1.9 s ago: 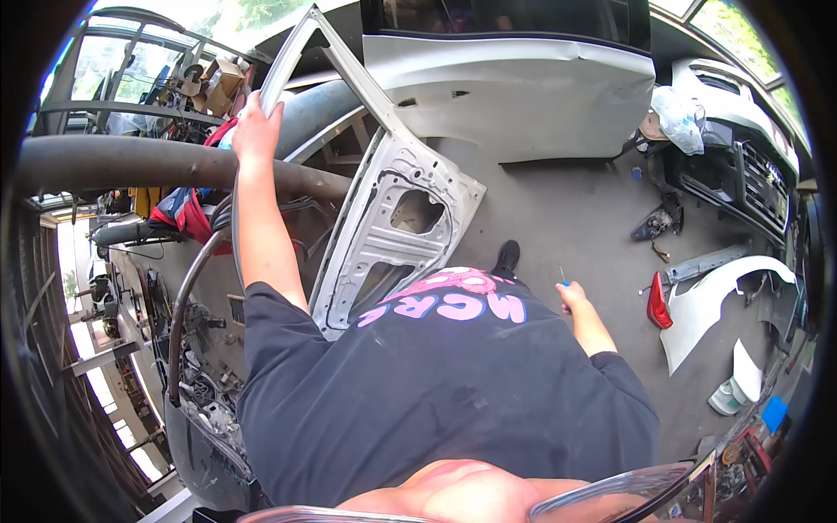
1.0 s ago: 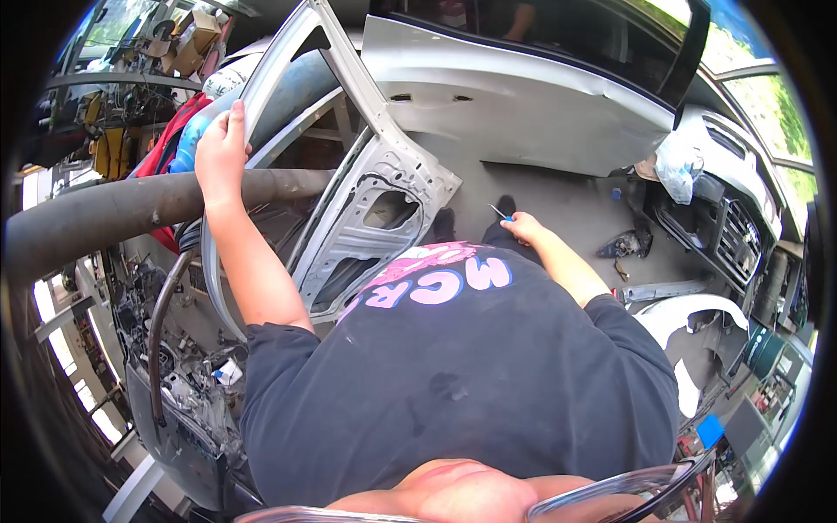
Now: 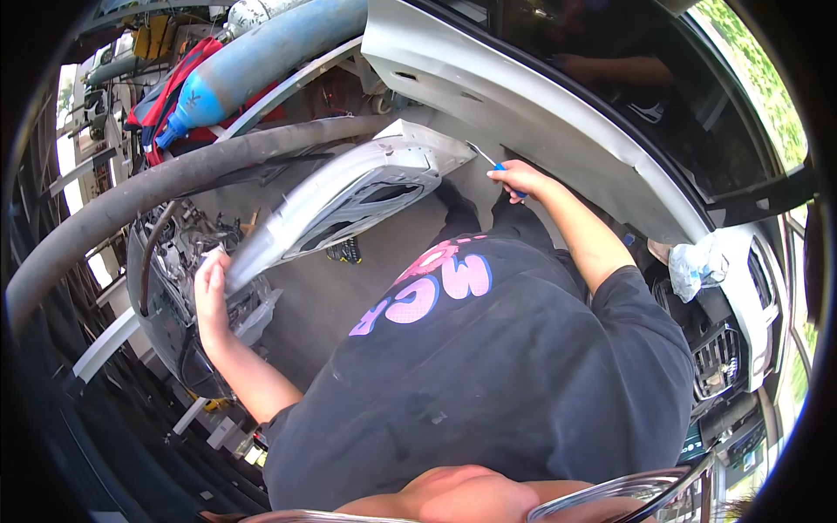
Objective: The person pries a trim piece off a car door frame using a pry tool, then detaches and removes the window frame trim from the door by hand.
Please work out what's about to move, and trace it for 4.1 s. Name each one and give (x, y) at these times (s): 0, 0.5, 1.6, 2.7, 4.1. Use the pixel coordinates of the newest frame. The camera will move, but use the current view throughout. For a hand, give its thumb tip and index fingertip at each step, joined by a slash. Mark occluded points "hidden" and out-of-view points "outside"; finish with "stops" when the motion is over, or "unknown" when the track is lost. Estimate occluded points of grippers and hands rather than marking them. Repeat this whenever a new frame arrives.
white car door with black pillar trim: (343, 180) (342, 206) (404, 190) (413, 189) (410, 187)
blue-handled pry tool: (496, 166) (424, 147) (457, 158) (458, 184) (456, 181)
left hand: (210, 264)/(221, 265) (315, 380)/(337, 340) (405, 168)/(412, 173) (420, 178)/(406, 179) (416, 175)/(409, 169)
right hand: (488, 176)/(495, 184) (419, 168)/(428, 171) (463, 159)/(467, 173) (465, 194)/(462, 189) (462, 190)/(460, 186)

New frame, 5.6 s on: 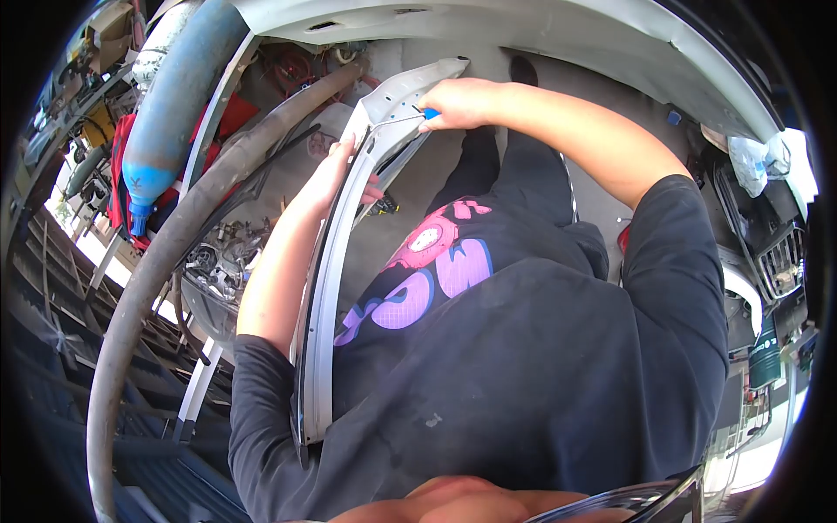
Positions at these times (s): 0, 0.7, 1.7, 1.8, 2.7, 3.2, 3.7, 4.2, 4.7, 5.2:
white car door with black pillar trim: (358, 163) (365, 161) (365, 152) (365, 151) (364, 141) (363, 140) (364, 138) (363, 136) stops
blue-handled pry tool: (416, 116) (396, 109) (400, 114) (401, 111) (407, 115) (417, 114) (424, 117) (413, 119) (398, 124) (413, 122)
right hand: (425, 134)/(428, 118) (410, 118)/(408, 102) (413, 117)/(409, 110) (415, 114)/(411, 108) (417, 118)/(418, 112) (427, 114)/(433, 109) (429, 122)/(438, 115) (414, 125)/(424, 120) (410, 129)/(427, 117) (421, 132)/(418, 120)

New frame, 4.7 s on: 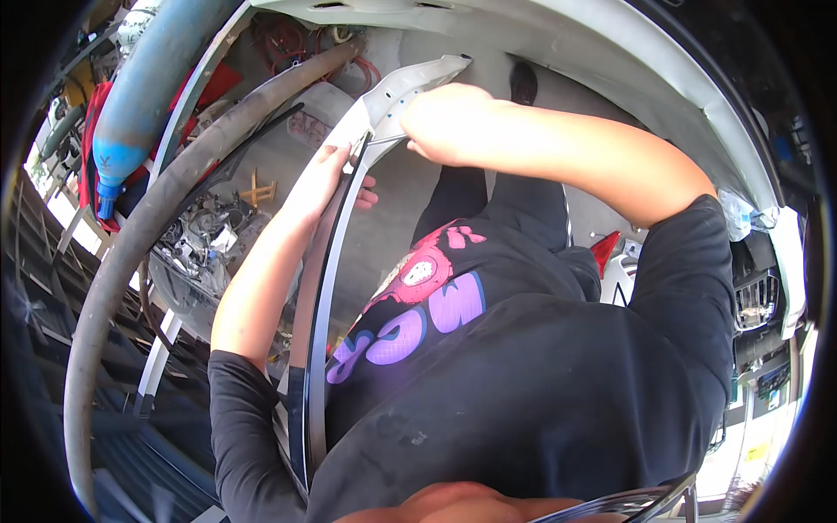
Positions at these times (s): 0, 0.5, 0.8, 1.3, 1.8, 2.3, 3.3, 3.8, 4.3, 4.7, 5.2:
white car door with black pillar trim: (356, 139) (356, 136) (353, 137) (355, 146) (357, 140) (358, 138) (352, 129) (314, 162) (305, 181) (312, 174) (328, 160)
blue-handled pry tool: (403, 137) (421, 139) (420, 146) (392, 157) (395, 153) (397, 154) (401, 144) (386, 145) (390, 150) (409, 147) (393, 157)
left hand: (345, 145)/(351, 158) (346, 148)/(357, 161) (350, 148)/(357, 160) (347, 154)/(375, 166) (354, 150)/(375, 164) (351, 144)/(373, 163) (341, 132)/(370, 156) (338, 138)/(368, 159) stops
right hand: (415, 145)/(436, 133) (429, 154)/(427, 137) (435, 160)/(436, 144) (400, 171)/(410, 172) (397, 156)/(416, 153) (395, 160)/(413, 158) (391, 158)/(404, 153) (383, 160)/(394, 151) (385, 151)/(394, 155) (385, 173)/(403, 162) (387, 175)/(402, 165)

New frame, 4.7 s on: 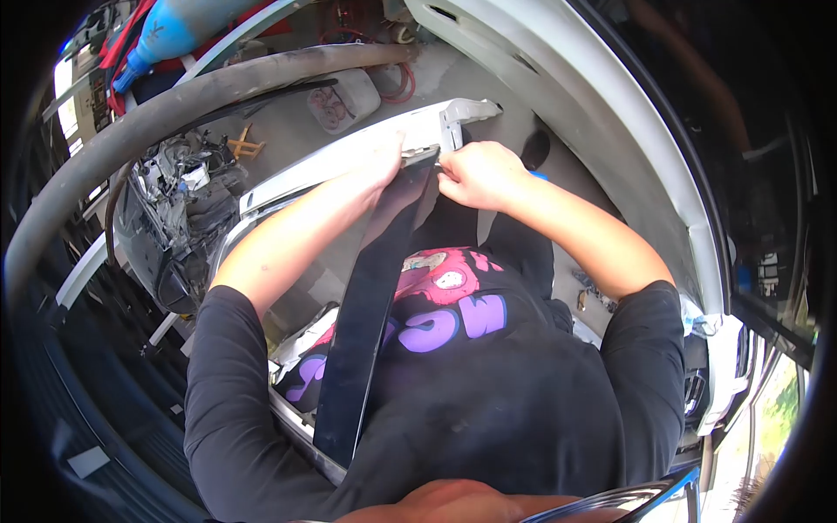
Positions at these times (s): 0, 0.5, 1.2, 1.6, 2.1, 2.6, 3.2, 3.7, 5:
white car door with black pillar trim: (360, 152) (376, 145) (419, 136) (418, 134) (420, 133) (420, 129) (417, 127) (365, 133) (338, 138)
blue-handled pry tool: (473, 171) (458, 173) (485, 174) (481, 178) (477, 164) (477, 165) (480, 182) (498, 163) (433, 194)
left hand: (402, 129)/(409, 163) (397, 125)/(406, 162) (404, 122)/(417, 159) (406, 118)/(418, 159) (405, 119)/(417, 157) (405, 116)/(419, 157) (401, 114)/(419, 151) (399, 151)/(402, 150) (404, 157)/(405, 146)
right hand: (446, 183)/(460, 181) (448, 186)/(459, 183) (496, 188)/(510, 185) (483, 192)/(501, 194) (484, 182)/(508, 175) (482, 182)/(503, 177) (478, 199)/(492, 201) (507, 182)/(520, 181) (435, 180)/(407, 157)

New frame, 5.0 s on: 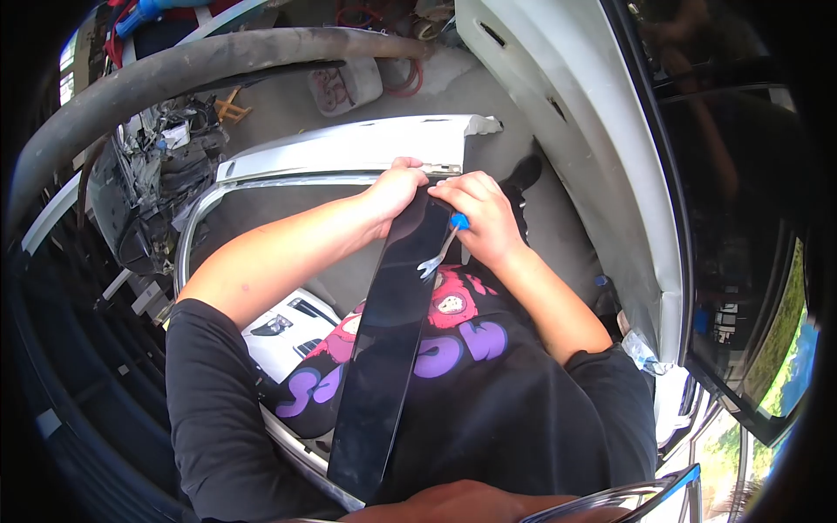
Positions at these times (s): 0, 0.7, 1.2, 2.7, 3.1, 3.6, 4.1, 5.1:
white car door with black pillar trim: (360, 146) (361, 154) (387, 159) (391, 208) (385, 200) (394, 219) (405, 219) (402, 216)
blue-handled pry tool: (452, 233) (455, 240) (485, 186) (445, 371) (502, 255) (505, 256) (504, 258) (492, 273)
left hand: (423, 182)/(423, 167) (428, 179)/(427, 164) (439, 170)/(427, 169) (428, 271)/(424, 278) (433, 282)/(419, 283) (428, 300)/(417, 290) stops
right hand: (456, 217)/(436, 191) (454, 219)/(438, 201) (466, 191)/(463, 183) (448, 365)/(428, 362) (496, 269)/(499, 258) (510, 260)/(508, 254) (510, 264)/(509, 255) (498, 282)/(495, 272)

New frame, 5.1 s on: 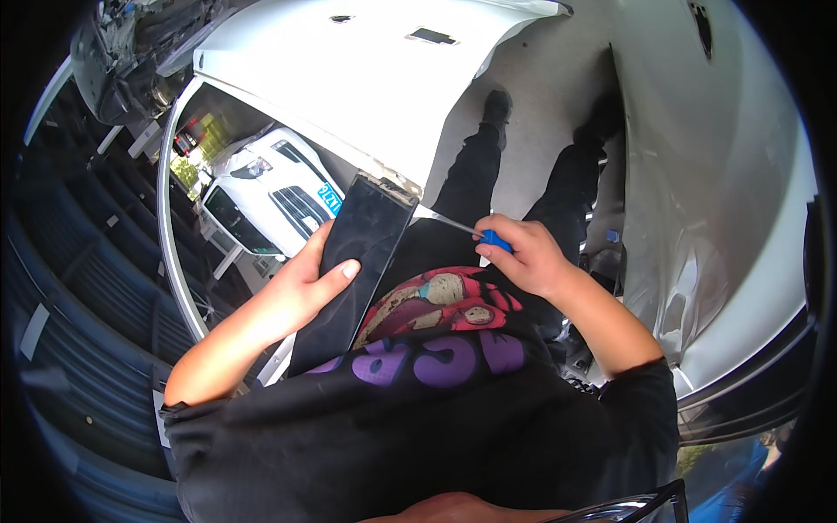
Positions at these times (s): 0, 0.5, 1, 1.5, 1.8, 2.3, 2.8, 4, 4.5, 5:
white car door with black pillar trim: (351, 105) (334, 104) (337, 103) (339, 101) (341, 103) (339, 102) (338, 100) (325, 106) stops
blue-handled pry tool: (477, 233) (471, 214) (463, 203) (460, 212) (456, 216) (459, 217) (491, 221) (425, 213) (448, 216) (448, 202)
left hand: (360, 263)/(352, 222) (363, 257)/(365, 223) (364, 261)/(364, 225) (365, 260)/(362, 230) (365, 260)/(361, 226) (365, 255)/(364, 223) (374, 235)/(380, 226) (368, 250)/(372, 229) (350, 225)/(368, 220) (365, 262)/(370, 224)
right hand: (480, 253)/(483, 233) (466, 239)/(492, 214) (450, 220)/(491, 198) (446, 228)/(482, 206) (444, 231)/(480, 209) (449, 234)/(484, 213) (453, 216)/(454, 239) (381, 219)/(398, 244) (409, 230)/(415, 238) (407, 222)/(417, 237)

